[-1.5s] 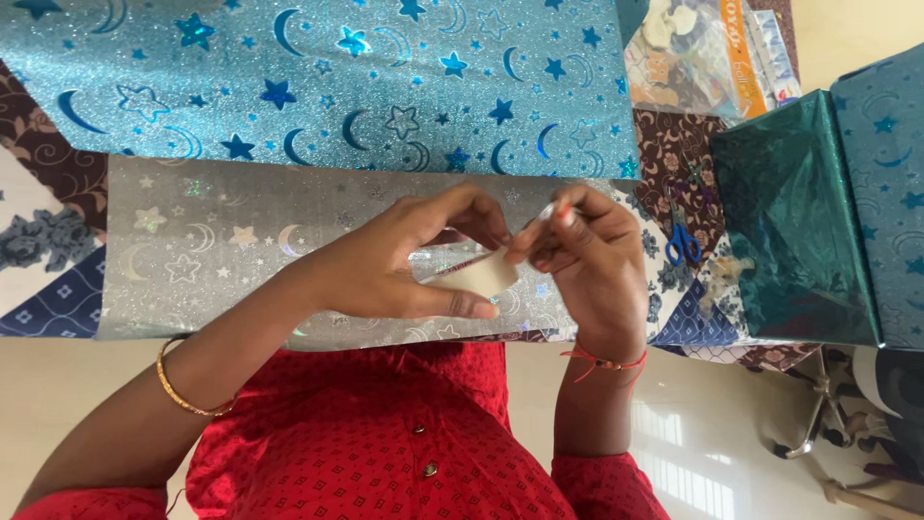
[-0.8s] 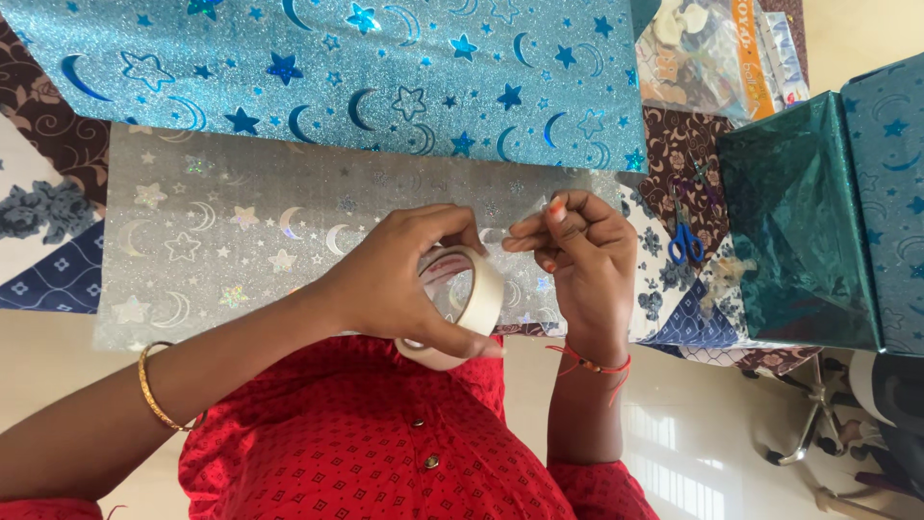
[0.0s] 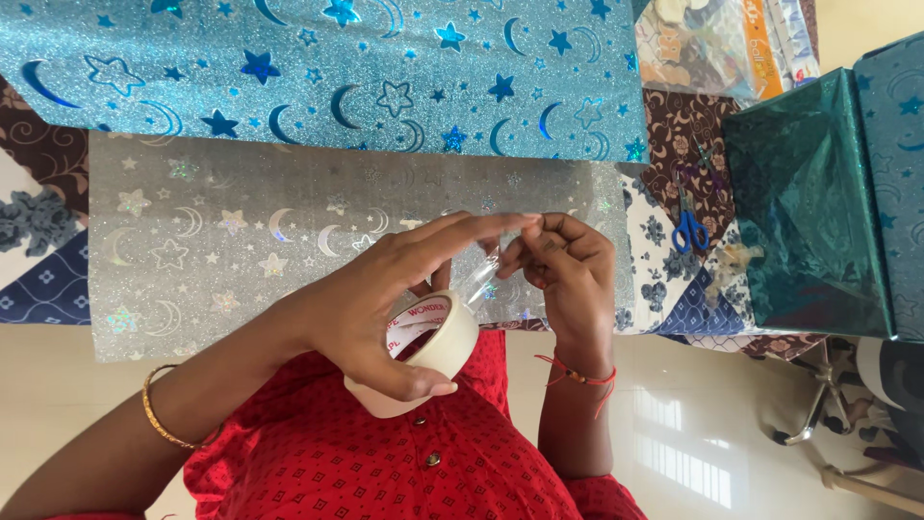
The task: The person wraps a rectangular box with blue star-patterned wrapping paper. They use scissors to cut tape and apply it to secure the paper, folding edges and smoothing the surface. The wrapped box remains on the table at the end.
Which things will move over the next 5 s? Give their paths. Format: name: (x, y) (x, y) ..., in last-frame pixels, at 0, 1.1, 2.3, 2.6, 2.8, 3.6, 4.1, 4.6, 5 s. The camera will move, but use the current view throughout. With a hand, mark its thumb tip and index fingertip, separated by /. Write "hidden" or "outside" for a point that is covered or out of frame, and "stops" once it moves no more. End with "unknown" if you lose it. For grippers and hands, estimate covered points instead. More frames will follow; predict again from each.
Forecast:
clear tape roll: (414, 354) (319, 280) (499, 262) (505, 274) (507, 279) (420, 305) (390, 304) stops
blue-handled scissors: (689, 224) (704, 242) (632, 312) (615, 295) (611, 297) (712, 256) (685, 259) (667, 259) (656, 264)
cut strip of clear tape: hidden hidden hidden hidden hidden (599, 205) (598, 253) (593, 261) (587, 269)
left hand: (435, 384)/(509, 223) (361, 188)/(368, 84) (483, 347)/(635, 87) (482, 363)/(642, 117) (484, 364)/(652, 115) (374, 363)/(594, 200) (331, 339)/(563, 230) (334, 344)/(558, 238) (344, 344)/(569, 252)
right hand: (535, 229)/(522, 232) (697, 253)/(711, 247) (631, 341)/(597, 299) (612, 332)/(588, 289) (603, 328)/(582, 288) (745, 282)/(671, 239) (719, 294)/(658, 252) (696, 294)/(641, 254) (682, 283)/(632, 259)

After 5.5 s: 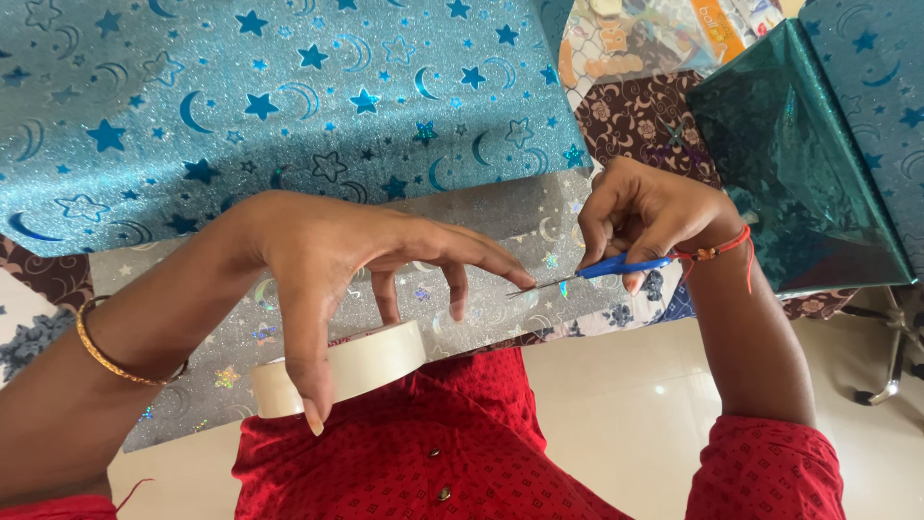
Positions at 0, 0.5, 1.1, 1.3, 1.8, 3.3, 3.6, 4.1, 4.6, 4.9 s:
clear tape roll: (341, 368) (340, 367) (347, 365) (347, 362) (346, 363) (339, 354) (335, 356) (336, 353) stops
blue-handled scissors: (603, 269) (597, 266) (601, 264) (597, 265) (597, 266) (594, 255) (592, 254) (584, 256) stops
cut strip of clear tape: (508, 302) (494, 304) (513, 301) (510, 299) (506, 304) (485, 298) (475, 297) (472, 297) (461, 297) (468, 292)
left hand: (311, 410)/(498, 280) (312, 412)/(502, 279) (317, 408)/(511, 276) (322, 402)/(517, 278) (319, 402)/(519, 281) (312, 389)/(517, 269) (307, 391)/(515, 271) (317, 391)/(516, 275) (323, 386)/(517, 272) (324, 383)/(518, 272)
right hand: (637, 279)/(597, 262) (622, 265)/(595, 258) (635, 278)/(597, 263) (627, 279)/(596, 265) (614, 270)/(593, 262) (609, 260)/(588, 251) (607, 259)/(585, 253) (599, 259)/(578, 252) stops

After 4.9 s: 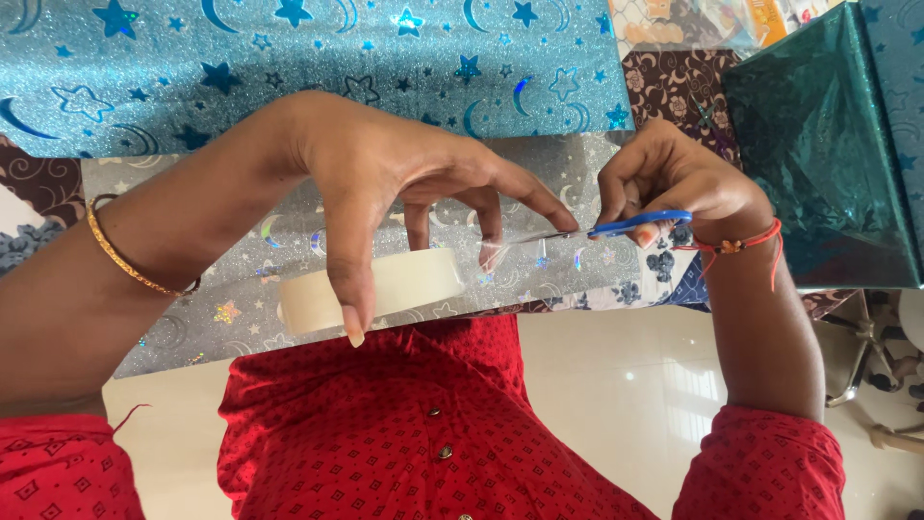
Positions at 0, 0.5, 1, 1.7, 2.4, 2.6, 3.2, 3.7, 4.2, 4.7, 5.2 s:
clear tape roll: (372, 290) (392, 287) (385, 293) (372, 295) (480, 301) (499, 312) (490, 332) (489, 316) (479, 310) (474, 304) (472, 304)
blue-handled scissors: (614, 227) (630, 232) (630, 231) (701, 177) (684, 190) stops
cut strip of clear tape: (520, 246) (525, 250) (539, 246) (540, 202) (560, 159) (572, 168) (554, 180) (535, 182) (526, 172) (513, 173) (511, 176)
left hand: (355, 326)/(569, 232) (378, 320)/(584, 226) (354, 331)/(590, 226) (346, 337)/(543, 180) (494, 373)/(566, 128) (518, 390)/(577, 143) (512, 415)/(542, 168) (520, 400)/(522, 170) (515, 389)/(512, 159) (506, 387)/(507, 150) (505, 385)/(504, 151)
right hand: (637, 236)/(615, 223) (651, 229)/(625, 227) (659, 250)/(621, 230) (703, 176)/(705, 169) (638, 198)/(637, 165) (572, 200)/(591, 171) (568, 219)/(605, 195) (540, 246)/(576, 239) (520, 298)/(557, 304) (513, 331)/(557, 346) (540, 311)/(589, 309)

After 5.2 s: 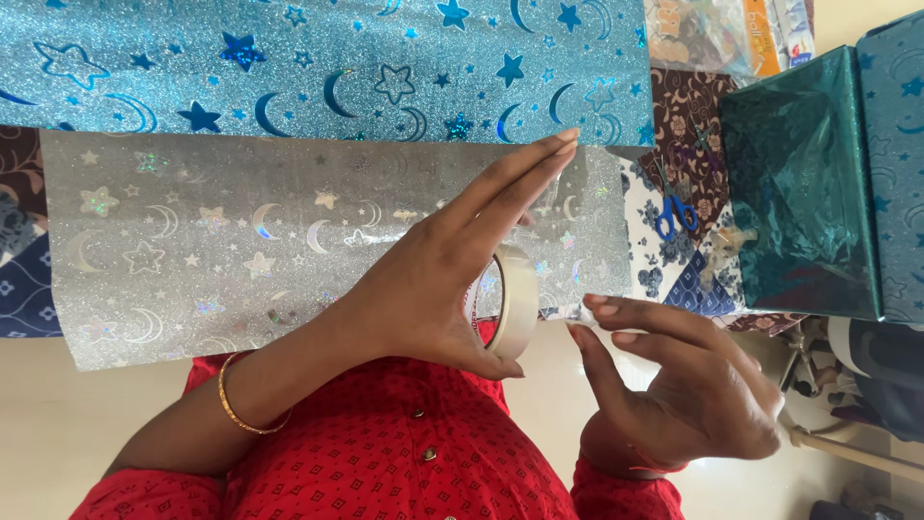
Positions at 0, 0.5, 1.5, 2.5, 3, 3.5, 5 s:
clear tape roll: (502, 303) (500, 314) (470, 340) (521, 338) (541, 349) (585, 288) (666, 285)
cut strip of clear tape: (559, 173) (561, 183) (518, 198) (719, 335) (774, 346) (788, 391) (847, 285)
left hand: (522, 387)/(561, 147) (510, 394)/(565, 159) (470, 422)/(525, 170) (531, 416)/(584, 215) (543, 422)/(583, 203) (558, 368)/(653, 127) (646, 337)/(781, 208)
right hand: (568, 315)/(627, 319) (636, 284)/(671, 272) (671, 237)/(708, 220) (737, 340)/(596, 278) (786, 354)/(638, 296) (798, 395)/(684, 310) (853, 295)/(754, 232)

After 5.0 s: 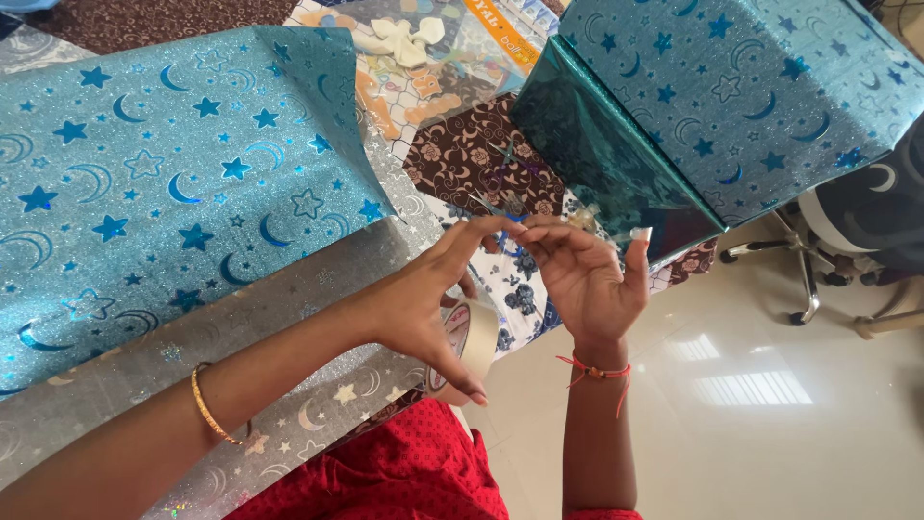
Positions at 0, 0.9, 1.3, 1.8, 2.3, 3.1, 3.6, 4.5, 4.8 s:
clear tape roll: (462, 347) (459, 326) (454, 302) (455, 307) (461, 309) (501, 215) (501, 209) (425, 247) (425, 247)
cut strip of clear tape: (640, 235) (685, 264) (654, 392) (540, 460) (534, 433) (666, 477) (611, 302) (495, 403) (535, 295)
left hand: (479, 399)/(515, 224) (487, 358)/(478, 265) (491, 333)/(480, 271) (494, 338)/(484, 265) (498, 344)/(481, 271) (551, 237)/(513, 176) (528, 241)/(512, 172) (102, 461)/(56, 461) outside
right hand: (654, 239)/(540, 237) (703, 275)/(565, 251) (668, 386)/(550, 290) (571, 439)/(517, 328) (565, 428)/(523, 328) (684, 497)/(657, 410) (616, 311)/(639, 312) (493, 393)/(433, 374) (531, 306)/(520, 303)

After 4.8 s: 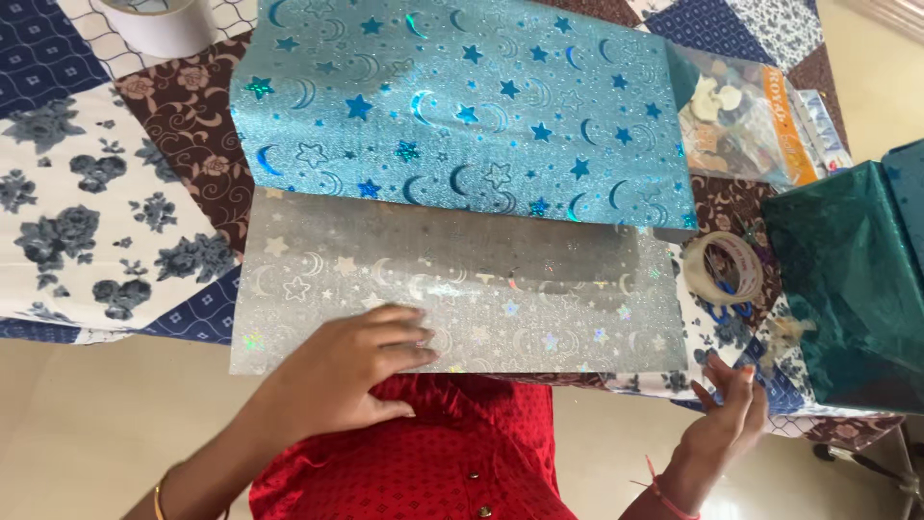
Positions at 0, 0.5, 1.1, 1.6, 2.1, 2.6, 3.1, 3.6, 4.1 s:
blue star-patterned wrapping paper sheet: (462, 173) (473, 169) (459, 147) (459, 150) (470, 151) (470, 140) (455, 125) stops
cut strip of clear tape: (754, 363) (775, 331) (852, 288) (711, 155) (717, 140) (636, 206) (704, 235) (812, 227) (765, 189)
left hand: (414, 413)/(433, 359) (403, 348)/(428, 324) (405, 275)/(428, 241) (418, 270)/(439, 238) (451, 234)/(456, 212) (466, 156)/(449, 146) (460, 149)/(460, 128) (472, 142)/(465, 122) (465, 135)/(458, 121)
right hand: (753, 368)/(723, 362) (783, 339)/(709, 320) (888, 308)/(774, 281) (744, 135)/(653, 172) (719, 118)/(641, 132) (666, 192)/(612, 198) (735, 239)/(658, 220) (836, 238)/(749, 245) (783, 190)/(710, 221)

